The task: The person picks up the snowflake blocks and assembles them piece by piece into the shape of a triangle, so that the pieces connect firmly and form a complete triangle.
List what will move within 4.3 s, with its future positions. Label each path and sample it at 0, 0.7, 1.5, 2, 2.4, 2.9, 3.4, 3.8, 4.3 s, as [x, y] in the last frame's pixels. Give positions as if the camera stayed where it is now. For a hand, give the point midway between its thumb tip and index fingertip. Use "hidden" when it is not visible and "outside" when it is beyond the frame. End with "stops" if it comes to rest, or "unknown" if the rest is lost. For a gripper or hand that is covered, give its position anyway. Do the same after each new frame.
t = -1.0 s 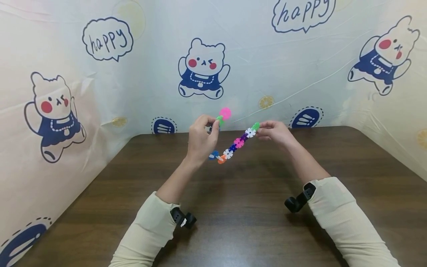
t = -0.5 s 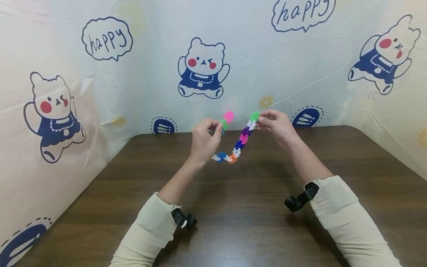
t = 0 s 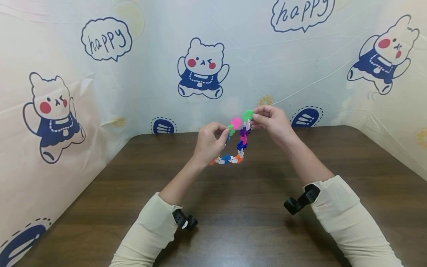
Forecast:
colorful snowflake block assembly: [235, 142] [234, 144] [232, 148] [229, 145] [227, 140] [237, 134] [249, 139] [251, 149] [251, 163]
left hand: [223, 132] [224, 133] [224, 134] [219, 129] [214, 124] [216, 127] [226, 139] [229, 148] [230, 163]
right hand: [246, 115] [243, 118] [240, 123] [240, 136] [239, 143] [250, 137] [260, 142] [261, 151] [260, 162]

